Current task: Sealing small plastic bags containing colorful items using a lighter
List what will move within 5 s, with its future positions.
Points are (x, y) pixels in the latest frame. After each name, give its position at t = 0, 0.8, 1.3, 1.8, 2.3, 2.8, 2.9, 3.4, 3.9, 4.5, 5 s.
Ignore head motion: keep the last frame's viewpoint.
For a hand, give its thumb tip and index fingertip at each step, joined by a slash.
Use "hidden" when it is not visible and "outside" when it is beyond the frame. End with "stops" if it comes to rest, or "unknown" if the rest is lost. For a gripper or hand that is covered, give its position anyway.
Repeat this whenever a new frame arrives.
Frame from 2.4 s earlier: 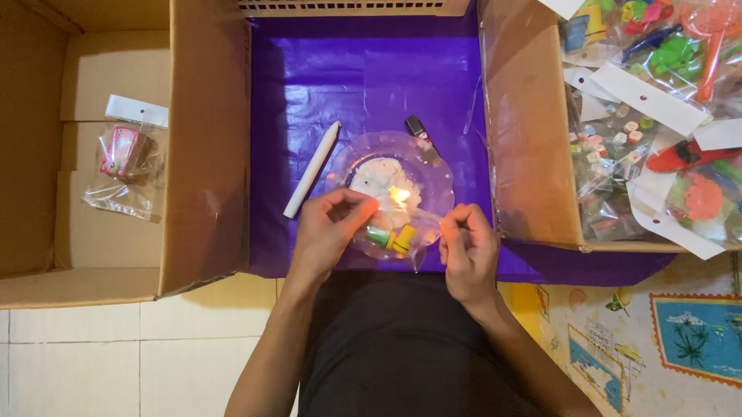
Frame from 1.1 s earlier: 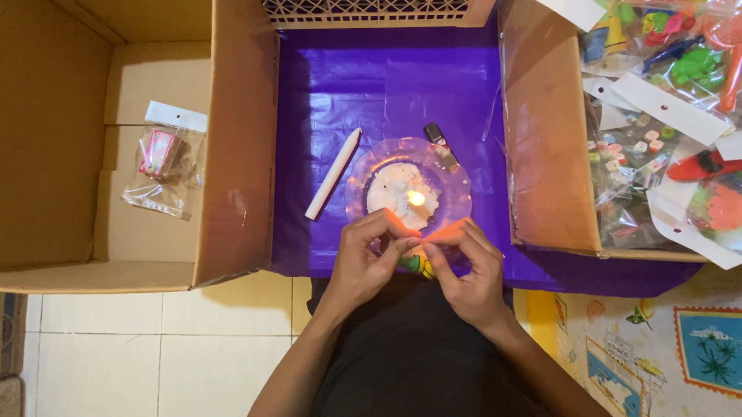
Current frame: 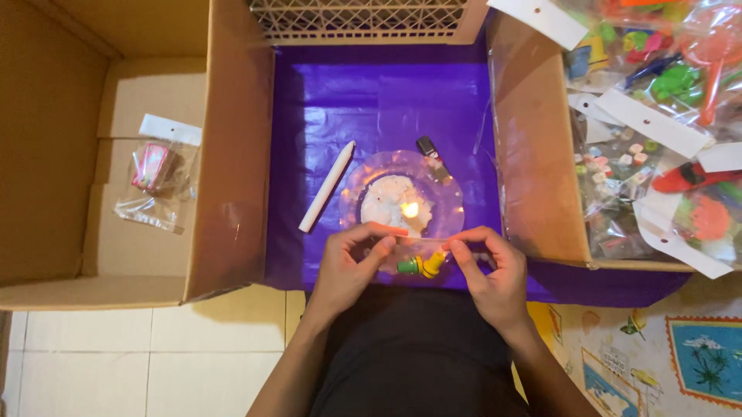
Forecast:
clear plastic bag with green and yellow toys: (421, 258) (407, 244) (393, 244) (398, 241) (416, 242) (426, 243) (420, 241) (412, 251) (413, 263) (409, 265) (413, 271)
left hand: (398, 236)/(405, 231) (376, 219)/(377, 222) (364, 212)/(364, 218) (371, 211)/(370, 216) (386, 213)/(385, 218) (394, 215)/(392, 221) (388, 214)/(386, 220) (386, 225)/(389, 229) (400, 236)/(402, 244) (397, 237)/(398, 244) (413, 259)/(410, 253)
right hand: (452, 241)/(450, 242) (443, 220)/(437, 230) (429, 220)/(426, 232) (438, 218)/(435, 227) (456, 221)/(452, 232) (464, 220)/(460, 235) (457, 220)/(453, 231) (454, 235)/(453, 234) (423, 241)/(422, 247) (420, 250)/(421, 239) (419, 256)/(418, 257)

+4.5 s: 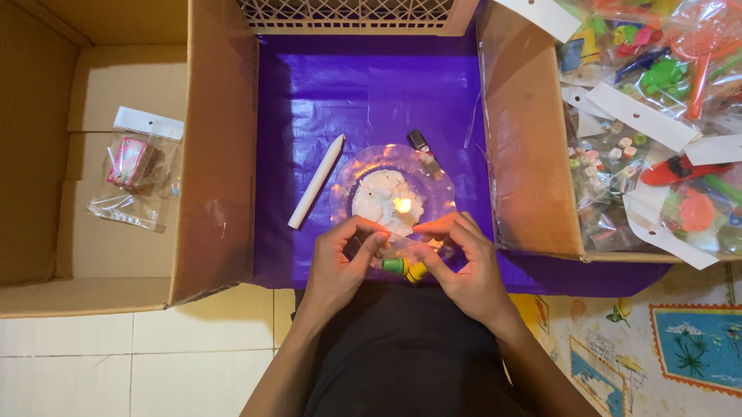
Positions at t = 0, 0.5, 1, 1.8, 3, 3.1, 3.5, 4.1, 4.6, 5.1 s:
clear plastic bag with green and yellow toys: (403, 261) (408, 267) (408, 273) (407, 267) (408, 245) (405, 248) (385, 259) (388, 262) (397, 250) (409, 247)
left hand: (391, 233)/(392, 240) (408, 255)/(405, 249) (408, 254)/(406, 261) (404, 256)/(405, 255) (384, 223)/(391, 230) (378, 223)/(384, 229) (360, 225)/(363, 228) (371, 227)/(376, 237) (380, 212)/(379, 219) (382, 212)/(385, 222)
right hand: (415, 246)/(415, 234) (414, 252)/(413, 253) (414, 258)/(415, 251) (420, 252)/(422, 249) (443, 224)/(436, 230) (439, 224)/(433, 231) (425, 237)/(418, 248) (404, 254)/(408, 251) (421, 233)/(416, 242) (441, 229)/(433, 237)

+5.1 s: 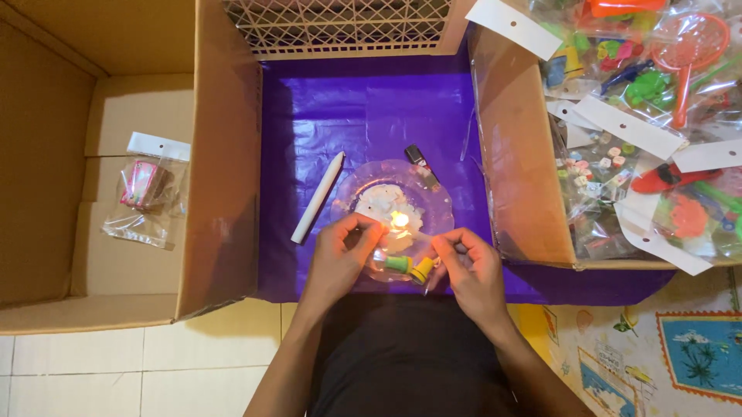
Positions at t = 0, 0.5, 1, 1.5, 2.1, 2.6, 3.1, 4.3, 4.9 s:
clear plastic bag with green and yellow toys: (408, 259) (410, 258) (407, 262) (416, 270) (436, 268) (436, 266) (421, 258) (421, 249) (408, 276)
left hand: (381, 226)/(384, 235) (383, 228)/(385, 234) (375, 232)/(379, 233) (395, 248)/(395, 250) (408, 252)/(409, 255) (407, 256)/(408, 255) (388, 239)/(387, 241) (390, 235)/(388, 239) (401, 260)/(396, 259)
right hand: (440, 241)/(432, 249) (441, 237)/(435, 249) (436, 240)/(431, 252) (439, 247)/(436, 252) (470, 232)/(461, 244) (461, 233)/(455, 238) (450, 237)/(446, 245) (449, 228)/(445, 236) (425, 255)/(424, 258)

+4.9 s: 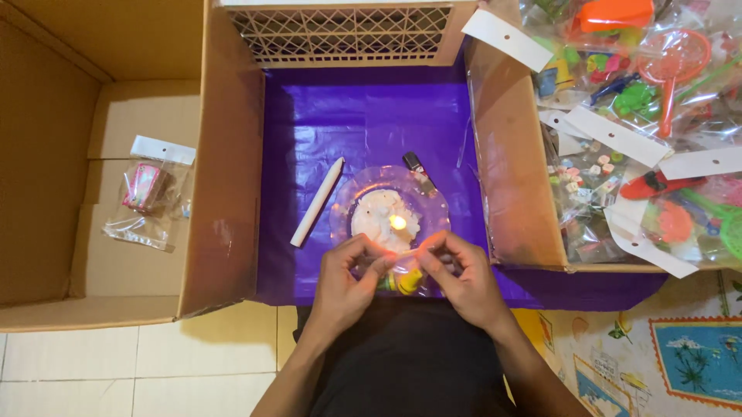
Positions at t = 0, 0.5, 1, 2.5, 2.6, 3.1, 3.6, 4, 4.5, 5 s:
clear plastic bag with green and yellow toys: (403, 276) (398, 279) (399, 275) (389, 282) (388, 283) (394, 279) (399, 278) (398, 277) (395, 264) (395, 260)
left hand: (397, 260)/(392, 259) (395, 260)/(390, 261) (390, 249)/(393, 247) (375, 246)/(379, 255) (374, 248)/(379, 255) (375, 244)/(378, 255) (393, 254)/(389, 251) (390, 254)/(388, 248) (379, 242)/(379, 229) (372, 235)/(371, 237)
right hand: (420, 256)/(419, 259) (411, 265)/(406, 259) (418, 260)/(412, 258) (404, 270)/(401, 271) (403, 271)/(400, 272) (401, 267)/(407, 272) (405, 265)/(409, 260) (407, 260)/(410, 252) (422, 246)/(420, 247) (426, 239)/(430, 249)

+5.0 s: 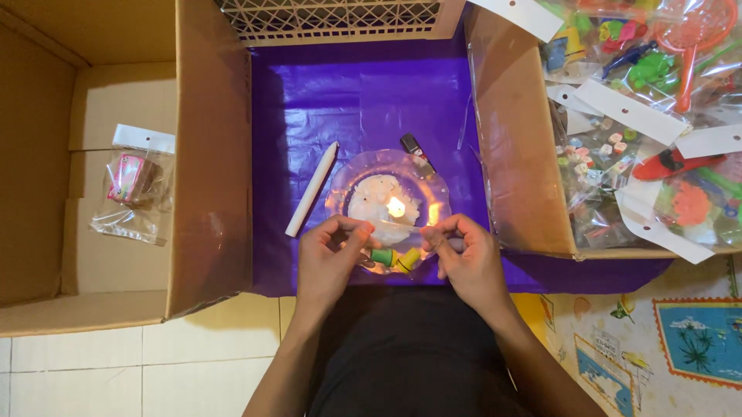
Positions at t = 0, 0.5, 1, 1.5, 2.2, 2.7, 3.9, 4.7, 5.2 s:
clear plastic bag with green and yellow toys: (394, 253) (413, 253) (413, 252) (398, 261) (411, 266) (425, 238) (385, 247) (396, 251) (398, 262)
left hand: (369, 227)/(368, 229) (395, 225)/(392, 231) (396, 222)/(391, 227) (377, 233)/(380, 235) (390, 251)/(390, 251) (399, 234)/(399, 240) (355, 221)/(356, 225) (369, 215)/(369, 221) (387, 238)/(382, 225)
right hand: (426, 229)/(430, 239) (452, 233)/(451, 250) (452, 233)/(453, 250) (433, 233)/(430, 243) (422, 240)/(419, 243) (444, 199)/(440, 212) (413, 227)/(411, 239) (432, 233)/(422, 241) (422, 237)/(413, 247)

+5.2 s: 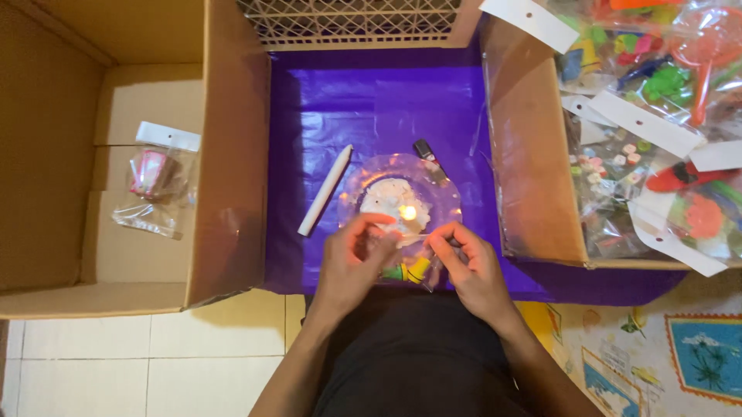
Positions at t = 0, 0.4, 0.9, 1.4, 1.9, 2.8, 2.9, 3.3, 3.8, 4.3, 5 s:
clear plastic bag with green and yellow toys: (408, 262) (407, 276) (404, 277) (401, 277) (392, 287) (410, 270) (411, 269) (421, 265) (409, 246) (416, 247) (410, 263)
left hand: (398, 238)/(393, 225) (401, 248)/(398, 251) (399, 247)/(400, 248) (408, 257)/(401, 237) (393, 261)/(392, 235) (390, 248)/(397, 249) (388, 246)/(396, 248) (396, 246)/(396, 248) (380, 223)/(382, 225) (385, 222)/(385, 224) (403, 241)/(401, 243)
right hand: (432, 238)/(423, 248) (421, 252)/(416, 253) (418, 256)/(412, 256) (417, 262)/(412, 261) (406, 276)/(413, 267) (441, 252)/(437, 255) (441, 251)/(439, 254) (455, 240)/(451, 244) (444, 219)/(443, 222) (456, 223)/(453, 226) (436, 236)/(433, 243)

